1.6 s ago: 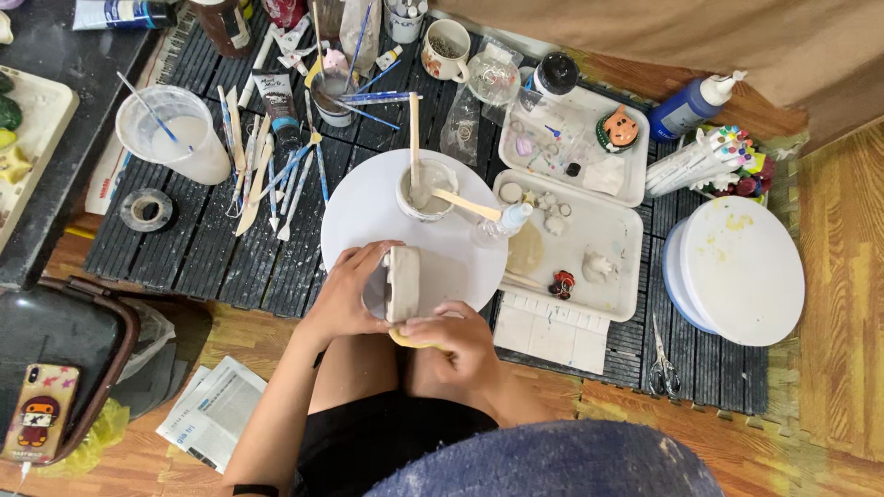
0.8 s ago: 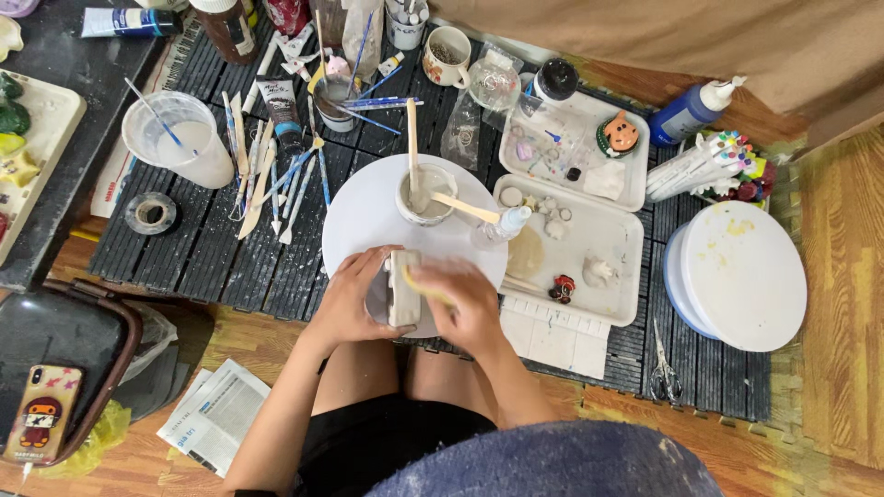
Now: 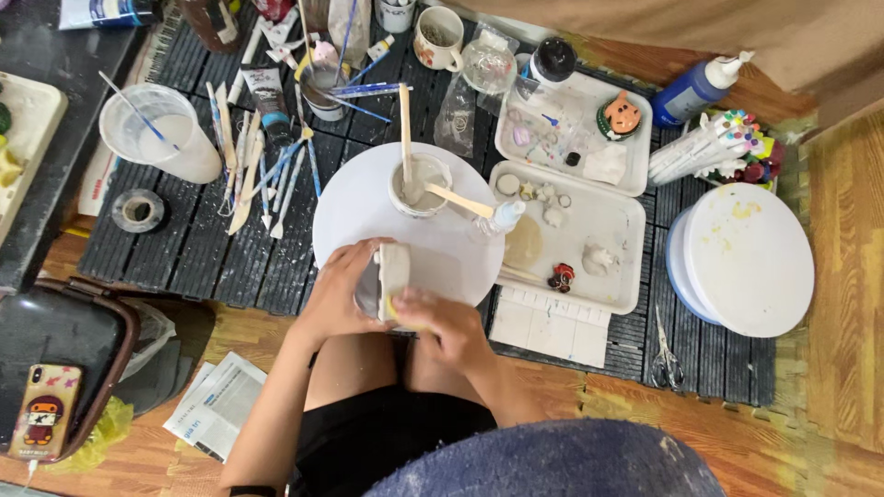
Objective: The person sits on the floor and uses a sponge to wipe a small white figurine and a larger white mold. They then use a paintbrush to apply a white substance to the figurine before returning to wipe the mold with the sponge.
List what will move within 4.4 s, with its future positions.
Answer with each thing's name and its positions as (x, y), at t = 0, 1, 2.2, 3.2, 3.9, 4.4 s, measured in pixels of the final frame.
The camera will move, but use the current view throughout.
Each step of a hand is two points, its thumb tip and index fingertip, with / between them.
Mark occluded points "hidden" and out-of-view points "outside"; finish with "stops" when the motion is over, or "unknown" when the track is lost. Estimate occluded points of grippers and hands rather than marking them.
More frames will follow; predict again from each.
white rectangular mold: (389, 282) (390, 288) (394, 287) (403, 289) (396, 266) (408, 267)
yellow sponge: (394, 308) (395, 255) (402, 313) (437, 307) (454, 283) (418, 293)
left hand: (392, 324)/(388, 245) (395, 323)/(385, 243) (394, 323)/(390, 248) (420, 301)/(389, 244) stops
right hand: (418, 315)/(403, 310) (418, 261)/(403, 252) (418, 308)/(410, 306) (429, 297)/(428, 279) (436, 281)/(442, 263) (427, 288)/(412, 284)

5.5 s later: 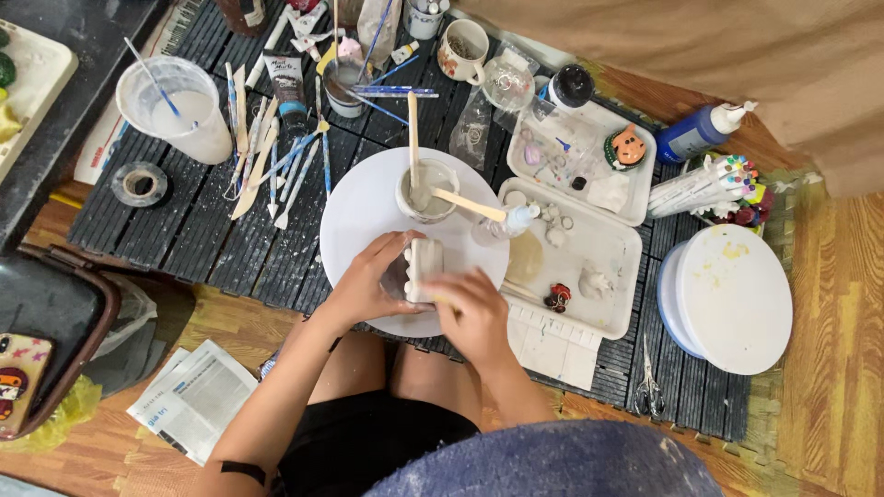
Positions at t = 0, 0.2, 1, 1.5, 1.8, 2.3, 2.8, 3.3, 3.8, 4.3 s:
white rectangular mold: (423, 269) (419, 272) (424, 271) (424, 269) (423, 269) (423, 272) (425, 273) (427, 276) (441, 285) (444, 288)
yellow sponge: (439, 295) (436, 257) (428, 299) (434, 283) (444, 296) (438, 300) (441, 305) (449, 312) (487, 220) (435, 173)
flat wooden stick: (470, 204) (470, 204) (470, 204) (470, 204) (470, 204) (470, 204) (470, 204) (470, 204) (453, 201) (435, 201)
left hand: (423, 307)/(417, 233) (426, 310)/(415, 235) (426, 305)/(418, 231) (430, 310)/(421, 236) (429, 307)/(421, 236) (429, 310)/(422, 240) (432, 308)/(421, 235) (430, 308)/(424, 238) (457, 315)/(428, 253) (457, 321)/(430, 258)
right hand: (442, 290)/(424, 282) (437, 257)/(421, 251) (447, 299)/(430, 292) (448, 277)/(432, 280) (452, 289)/(434, 288) (451, 292)/(434, 290) (446, 294)/(436, 290) (458, 302)/(447, 303) (487, 213)/(470, 198) (430, 175)/(434, 168)

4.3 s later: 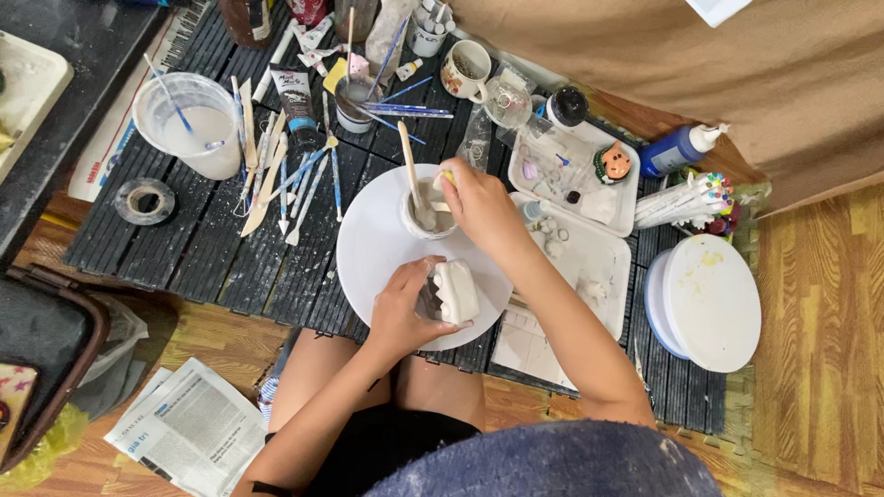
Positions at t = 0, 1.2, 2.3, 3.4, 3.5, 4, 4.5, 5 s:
yellow sponge: (445, 179) (444, 192) (467, 196) (462, 314) (462, 322) (462, 322) (458, 311) (455, 290)
flat wooden stick: (442, 207) (442, 205) (455, 207) (477, 217) stops
left hand: (466, 323)/(440, 262) (465, 321)/(439, 259) (464, 323)/(439, 258) (452, 322)/(442, 258) (453, 319)/(443, 257) (449, 325)/(445, 261) stops
right hand: (441, 182)/(443, 175) (440, 199)/(437, 186) (468, 203)/(466, 180) (475, 319)/(463, 311) (473, 323)/(464, 313) (473, 327)/(465, 314) (468, 318)/(462, 304) (464, 301)/(455, 284)

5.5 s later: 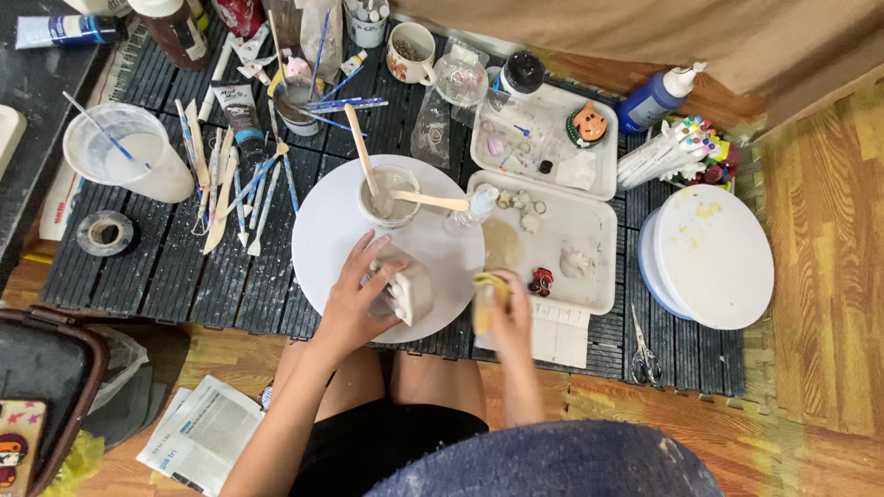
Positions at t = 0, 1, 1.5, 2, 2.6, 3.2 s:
white rectangular mold: (406, 291) (381, 296) (383, 298) (387, 296) (387, 294) (395, 308)
yellow sponge: (486, 298) (383, 258) (403, 321) (399, 319) (406, 314) (388, 273)
left hand: (403, 313)/(404, 267) (397, 338)/(370, 248) (397, 335)/(380, 256) (402, 336)/(383, 254) (407, 330)/(382, 255) (405, 341)/(385, 262)
right hand: (488, 286)/(489, 275) (392, 260)/(382, 243) (411, 331)/(395, 322) (421, 321)/(397, 313) (421, 319)/(401, 311) (408, 287)/(387, 278)

